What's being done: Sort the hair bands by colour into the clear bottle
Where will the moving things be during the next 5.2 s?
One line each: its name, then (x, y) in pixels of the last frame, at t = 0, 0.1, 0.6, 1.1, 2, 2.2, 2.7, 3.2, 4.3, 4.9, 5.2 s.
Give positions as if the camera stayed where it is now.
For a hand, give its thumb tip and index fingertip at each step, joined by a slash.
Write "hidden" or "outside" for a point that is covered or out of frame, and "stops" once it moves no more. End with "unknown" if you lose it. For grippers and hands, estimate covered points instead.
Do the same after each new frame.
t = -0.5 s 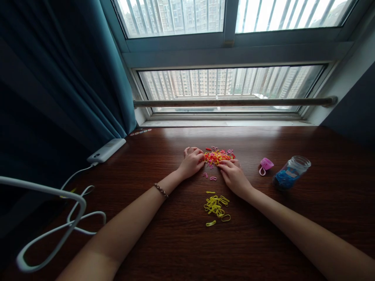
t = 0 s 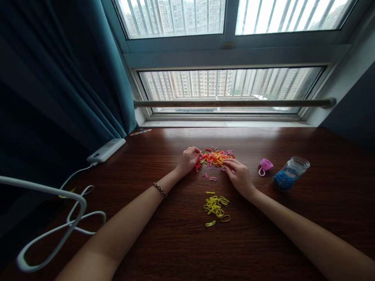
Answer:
yellow hair band: hidden (225, 164) (212, 185) hidden hidden hidden hidden hidden hidden hidden hidden
yellow hair band: hidden hidden hidden hidden (228, 160) (225, 169) hidden hidden hidden hidden hidden
yellow hair band: hidden hidden hidden hidden hidden (202, 160) (205, 155) (216, 188) hidden hidden hidden
yellow hair band: hidden hidden hidden hidden hidden hidden hidden hidden (222, 167) (223, 166) (211, 189)
left hand: (201, 155)/(201, 155) (201, 154)/(201, 154) (203, 155)/(204, 153) (221, 196)/(224, 195) (204, 161)/(203, 163) (203, 158)/(202, 160) (204, 156)/(203, 157) (213, 186)/(212, 187) (209, 164)/(211, 166) (206, 164)/(205, 164) (205, 161)/(207, 160)
right hand: (226, 166)/(221, 164) (226, 166)/(224, 165) (217, 188)/(214, 188) (224, 169)/(218, 164) (230, 163)/(227, 161) (227, 166)/(224, 167) (224, 169)/(222, 174) (230, 164)/(227, 162) (230, 165)/(226, 162) (227, 165)/(226, 166) (214, 186)/(212, 188)

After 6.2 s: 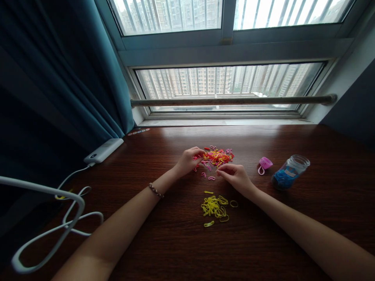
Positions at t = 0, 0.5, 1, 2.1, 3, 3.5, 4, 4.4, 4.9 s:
yellow hair band: (206, 155) (210, 165) (222, 201) hidden hidden hidden hidden hidden hidden
yellow hair band: hidden hidden hidden (226, 164) (212, 174) hidden hidden hidden hidden
left hand: (204, 158)/(206, 156) (210, 167)/(211, 164) (219, 207)/(221, 206) (203, 161)/(206, 161) (201, 158)/(202, 158) (205, 162)/(207, 162) (220, 202)/(224, 203) (216, 172)/(217, 172) (212, 168)/(216, 166)
right hand: (218, 172)/(217, 173) (226, 166)/(222, 164) (226, 167)/(218, 166) (230, 162)/(227, 162) (220, 169)/(217, 169) (223, 167)/(219, 168) (220, 172)/(213, 163) (226, 163)/(221, 162) (225, 164)/(220, 164)

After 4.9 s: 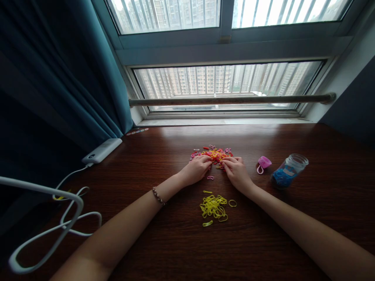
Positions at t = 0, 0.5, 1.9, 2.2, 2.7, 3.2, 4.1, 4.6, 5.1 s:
yellow hair band: hidden hidden (202, 154) (203, 154) (218, 188) hidden hidden hidden hidden
left hand: (210, 168)/(214, 165) (209, 165)/(214, 163) (203, 155)/(203, 154) (202, 154)/(204, 153) (218, 192)/(219, 192) (215, 170)/(209, 175) (203, 163)/(204, 164) (202, 159)/(204, 157) (200, 157)/(203, 155)
right hand: (223, 164)/(219, 164) (228, 161)/(221, 158) (215, 187)/(212, 186) (221, 167)/(218, 174) (229, 164)/(221, 162) (227, 166)/(218, 161) (228, 160)/(230, 159) (230, 158)/(229, 156) (211, 187)/(208, 188)

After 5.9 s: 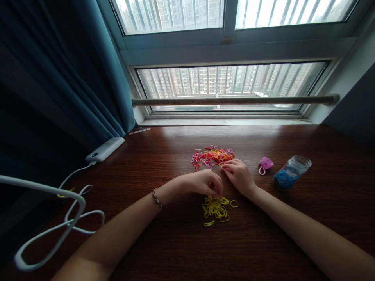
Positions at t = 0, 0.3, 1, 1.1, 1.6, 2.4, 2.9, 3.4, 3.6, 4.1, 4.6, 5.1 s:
yellow hair band: hidden hidden hidden (201, 154) (200, 152) (196, 151) (206, 155) (219, 200) (223, 199) hidden hidden hidden
left hand: (220, 197)/(223, 200) (207, 159)/(210, 156) (200, 157)/(203, 153) (200, 156)/(202, 152) (199, 154)/(200, 153) (197, 150)/(196, 155) (208, 158)/(207, 161) (228, 208)/(222, 209) (226, 186)/(224, 192) (203, 159)/(204, 156) (201, 158)/(205, 155) (201, 156)/(203, 156)
right hand: (224, 168)/(221, 169) (226, 167)/(222, 168) (227, 166)/(222, 164) (227, 166)/(221, 164) (228, 165)/(222, 163) (216, 200)/(208, 195) (218, 166)/(213, 158) (227, 159)/(221, 152) (230, 158)/(224, 152) (231, 159)/(226, 155) stops

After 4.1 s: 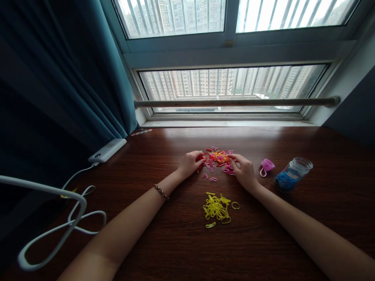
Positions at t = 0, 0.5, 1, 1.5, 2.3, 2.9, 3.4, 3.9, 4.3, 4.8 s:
yellow hair band: hidden hidden (202, 153) (202, 154) (227, 205) hidden hidden hidden hidden hidden
left hand: (205, 160)/(206, 158) (203, 159)/(206, 156) (203, 157)/(205, 158) (203, 156)/(203, 154) (224, 204)/(231, 206) (213, 169)/(217, 156) (212, 166)/(215, 158) (209, 163)/(212, 152) (211, 165)/(214, 158) (205, 157)/(206, 156)
right hand: (232, 160)/(227, 156) (233, 161)/(227, 158) (233, 162)/(228, 159) (214, 189)/(211, 190) (230, 162)/(224, 159) (231, 163)/(229, 159) stops

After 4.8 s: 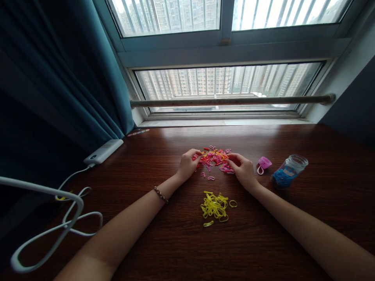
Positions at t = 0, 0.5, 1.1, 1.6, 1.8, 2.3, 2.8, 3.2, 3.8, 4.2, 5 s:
yellow hair band: (226, 158) (211, 191) (211, 191) (210, 190) (210, 190) (210, 190) (210, 190) (210, 190) (210, 190) (210, 190) hidden
yellow hair band: (204, 155) (202, 153) (224, 200) hidden hidden hidden hidden hidden hidden hidden hidden
yellow hair band: hidden hidden hidden hidden hidden hidden hidden hidden hidden (220, 165) (208, 191)
left hand: (202, 156)/(203, 155) (200, 153)/(201, 152) (220, 200)/(222, 200) (210, 163)/(212, 163) (197, 155)/(201, 148) (199, 158)/(204, 152) (200, 158)/(201, 159) (197, 156)/(199, 156) stops
right hand: (228, 161)/(226, 157) (213, 183)/(209, 184) (229, 163)/(226, 161) (227, 165)/(224, 166) (228, 165)/(225, 167) (229, 163)/(227, 163) (227, 163)/(226, 166) (228, 163)/(224, 162) (227, 162)/(227, 164) (225, 163)/(229, 166) (212, 192)/(208, 188)

